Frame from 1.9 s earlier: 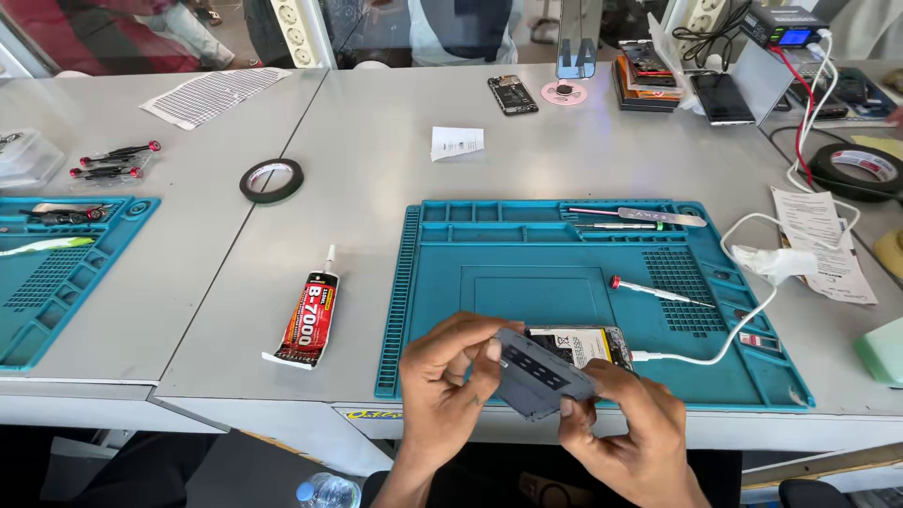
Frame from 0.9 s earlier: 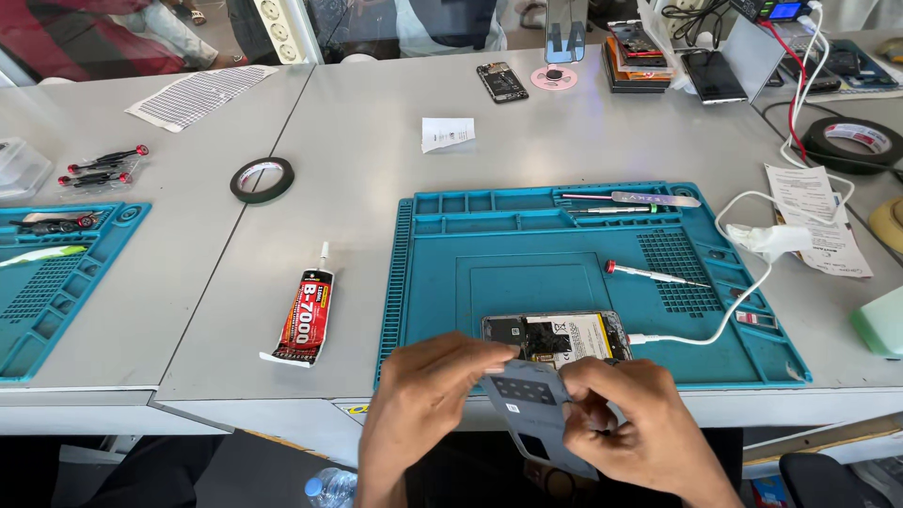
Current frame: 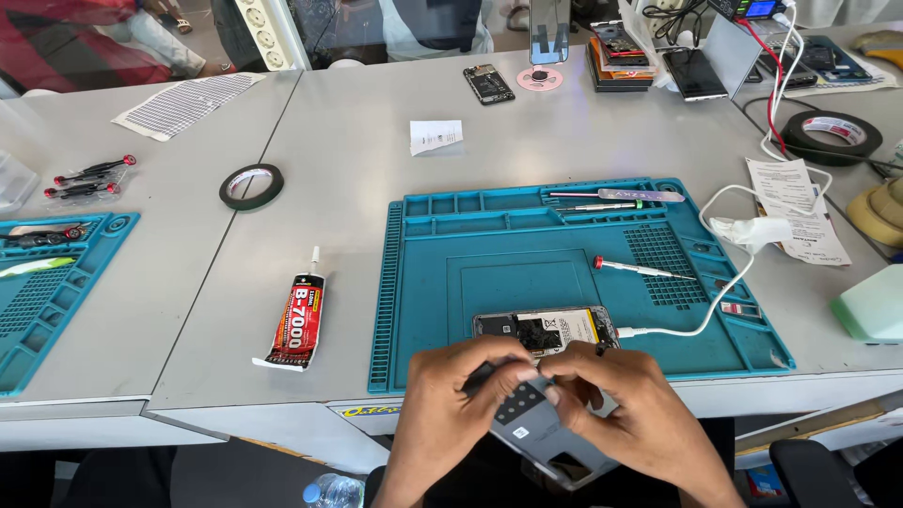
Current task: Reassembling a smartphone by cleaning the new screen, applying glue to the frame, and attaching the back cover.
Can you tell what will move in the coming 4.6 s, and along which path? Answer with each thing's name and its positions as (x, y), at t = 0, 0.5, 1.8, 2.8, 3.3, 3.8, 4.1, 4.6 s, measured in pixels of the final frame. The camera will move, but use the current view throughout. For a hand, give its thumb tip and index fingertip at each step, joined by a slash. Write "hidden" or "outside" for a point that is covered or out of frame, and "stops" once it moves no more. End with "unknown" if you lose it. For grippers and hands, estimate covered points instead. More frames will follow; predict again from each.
grey phone back cover: (545, 428) (547, 450) (536, 447) (519, 442) (459, 400) (501, 410) (512, 421) (512, 423)
left hand: (537, 374)/(531, 361) (526, 382)/(544, 345) (494, 403)/(537, 373) (499, 382)/(489, 370) (402, 339)/(377, 343) (450, 353)/(437, 359) (467, 362)/(456, 366) (493, 367)/(476, 367)
right hand: (555, 397)/(541, 384) (536, 376)/(540, 388) (549, 400)/(555, 404) (520, 403)/(511, 396) (517, 396)/(505, 394) (522, 383)/(533, 399) (519, 387)/(565, 412) (533, 393)/(550, 417)

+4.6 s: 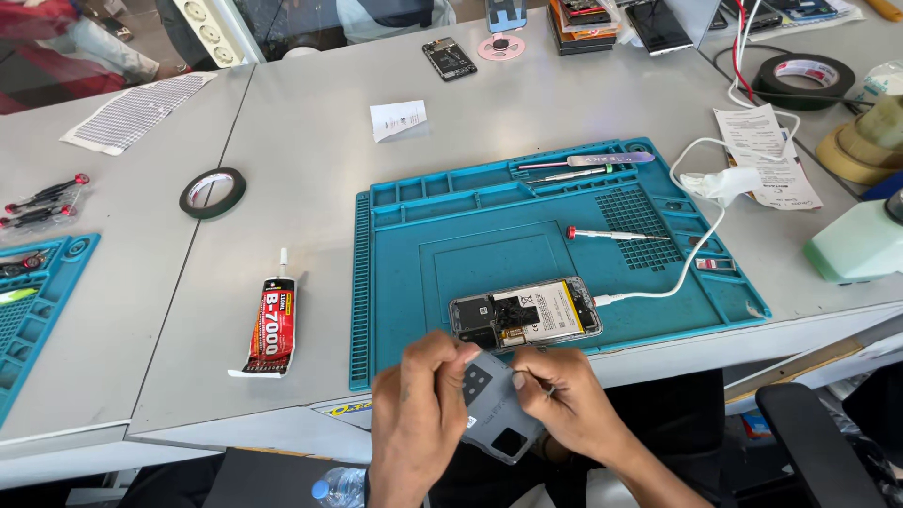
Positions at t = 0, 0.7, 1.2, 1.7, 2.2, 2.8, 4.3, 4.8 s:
grey phone back cover: (492, 406) (508, 417) (497, 422) (501, 421) (453, 406) (419, 390) (416, 380) (390, 332)
left hand: (466, 353)/(447, 355) (499, 359)/(479, 357) (488, 357)/(462, 354) (479, 363)/(461, 364) (419, 349)/(385, 357) (338, 338)/(306, 362) (329, 334)/(304, 349) (254, 337)/(248, 361)
right hand: (513, 373)/(533, 394) (532, 384)/(545, 402) (522, 391)/(507, 402) (519, 389)/(523, 406) (508, 412)/(473, 367) (500, 389)/(493, 386) (486, 373)/(499, 393) (472, 374)/(464, 338)

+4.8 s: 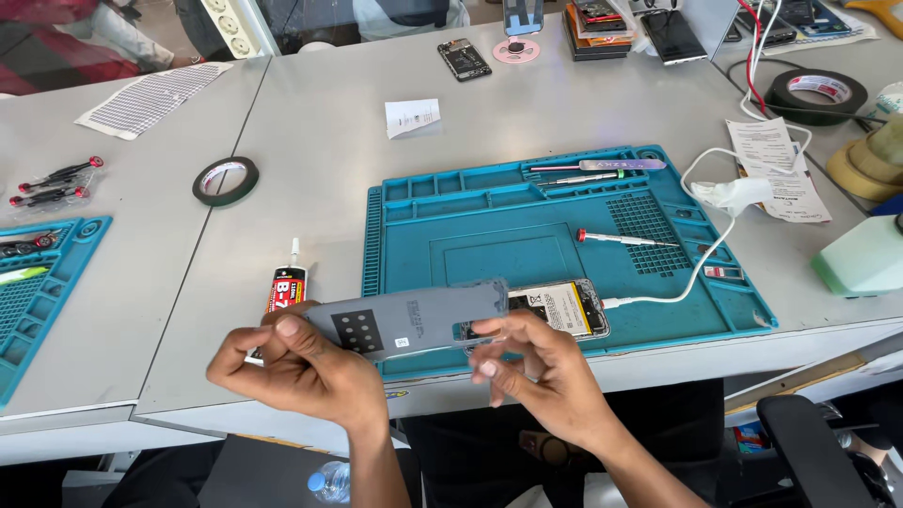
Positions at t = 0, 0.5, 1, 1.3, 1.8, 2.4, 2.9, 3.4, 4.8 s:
grey phone back cover: (405, 322) (417, 346) (427, 358) (428, 360) (418, 351) (439, 373) (391, 340) (438, 340) (636, 202)
left hand: (275, 319)/(267, 343) (283, 368)/(270, 395) (297, 395)/(287, 419) (298, 393)/(287, 421) (285, 402)/(273, 430) (341, 441)/(339, 431) (242, 394)/(188, 439) (330, 331)/(291, 365) (509, 364)/(481, 285)
right hand: (483, 368)/(476, 332) (494, 362)/(511, 361) (500, 360)/(513, 361) (502, 351)/(510, 359) (486, 337)/(476, 341) (508, 320)/(499, 343) (558, 325)/(532, 331) (604, 340)/(614, 313) (696, 211)/(654, 186)

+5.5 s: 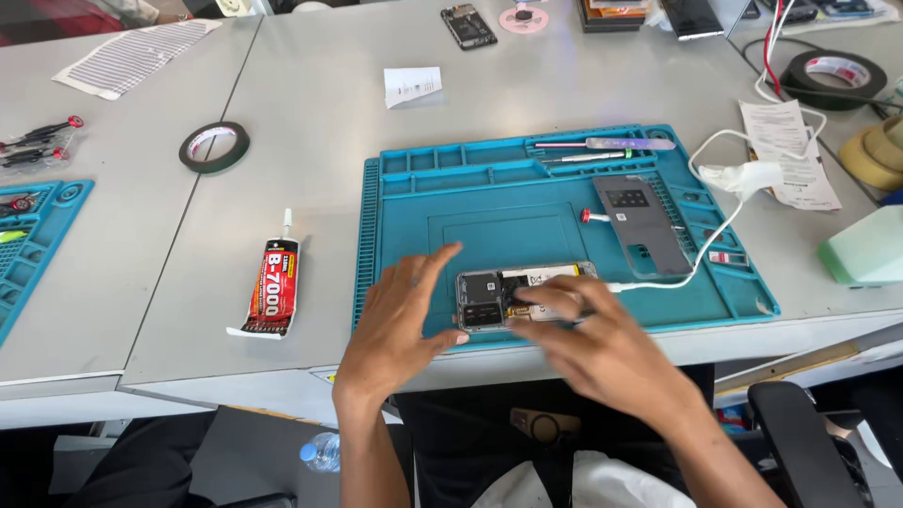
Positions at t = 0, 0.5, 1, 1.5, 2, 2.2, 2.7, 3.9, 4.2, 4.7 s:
small screwdriver with red cap: (604, 217) (604, 217) (604, 217) (604, 217) (604, 217) (604, 217) (604, 217) (604, 217) (622, 234) (642, 257)
left hand: (468, 338)/(457, 250) (389, 359)/(419, 345) (460, 393)/(459, 340) (476, 345)/(467, 294) (493, 345)/(497, 312) (469, 346)/(492, 325) (473, 350)/(486, 355) (472, 317)/(484, 312) (506, 323)/(498, 290) (508, 329)/(501, 291)
right hand: (553, 339)/(521, 320) (510, 368)/(527, 347) (508, 373)/(495, 346) (502, 377)/(492, 345) (560, 338)/(579, 348) (562, 342)/(577, 349) (629, 308)/(641, 317) (647, 260)/(642, 224) (677, 243)/(646, 210) (531, 437)/(524, 436)

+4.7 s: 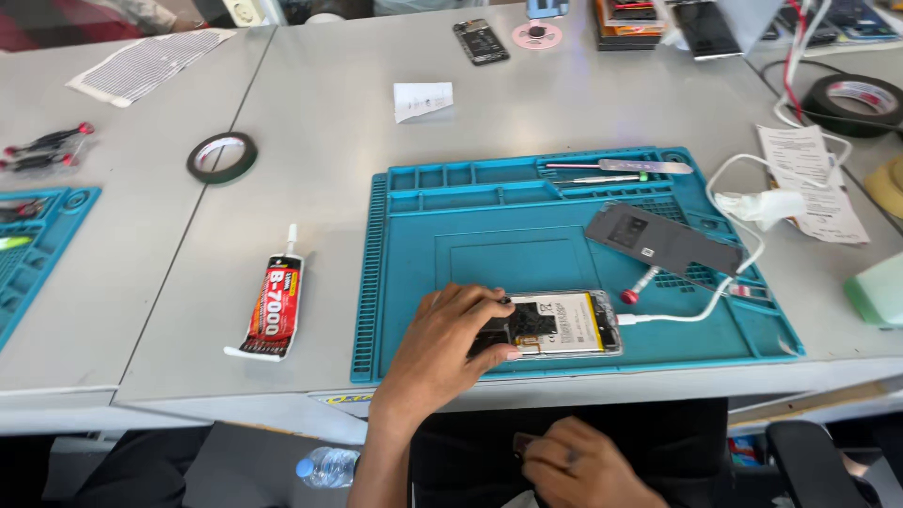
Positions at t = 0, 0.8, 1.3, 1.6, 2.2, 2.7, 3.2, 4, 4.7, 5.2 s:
red B-7000 glue tube: (277, 305) (277, 305) (277, 305) (277, 305) (277, 305) (277, 305) (277, 305) (296, 298) (553, 384) (609, 405)
white glue tube cap: (292, 233) (292, 233) (292, 233) (292, 233) (292, 233) (292, 233) (292, 233) (310, 226) (439, 328) hidden
left hand: (516, 352)/(510, 311) (522, 345)/(515, 310) (513, 351)/(508, 310) (513, 348)/(513, 307) (515, 344)/(511, 308) (524, 349)/(509, 314) (468, 346)/(459, 300) (321, 313)/(270, 260) (541, 393)/(549, 339) (623, 434)/(646, 378)
right hand: (537, 465)/(530, 463) (538, 471)/(525, 461) (540, 435)/(528, 426) (552, 462)/(540, 449) (544, 461)/(534, 448) (537, 466)/(524, 451) (542, 470)/(524, 453) (545, 474)/(531, 467) (555, 437)/(577, 371) (658, 407)/(663, 328)

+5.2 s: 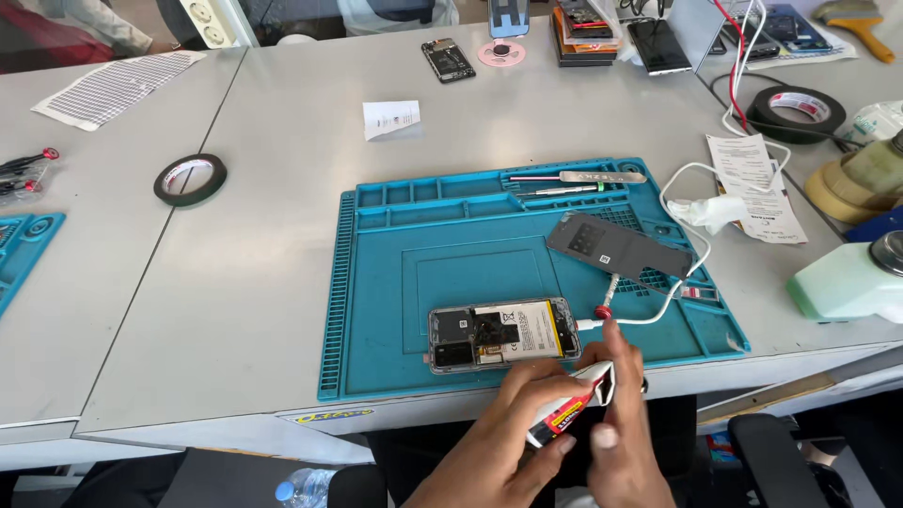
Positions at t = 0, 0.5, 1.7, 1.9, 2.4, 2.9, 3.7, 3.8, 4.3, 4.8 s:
red B-7000 glue tube: (567, 408) (601, 456) (628, 286) (629, 287) (630, 288) (629, 298) (638, 317) (639, 319) (643, 330) (643, 337)
left hand: (571, 435)/(593, 381) (582, 502)/(636, 438) (363, 322)/(353, 293) stops
right hand: (612, 407)/(617, 331) (630, 448)/(624, 436) (633, 283)/(625, 268) (637, 280)/(628, 266) (639, 280)/(630, 270) (645, 291)/(628, 279) (653, 307)/(638, 297) (654, 310)/(638, 298) (661, 319)/(646, 308) (656, 328)/(643, 316)

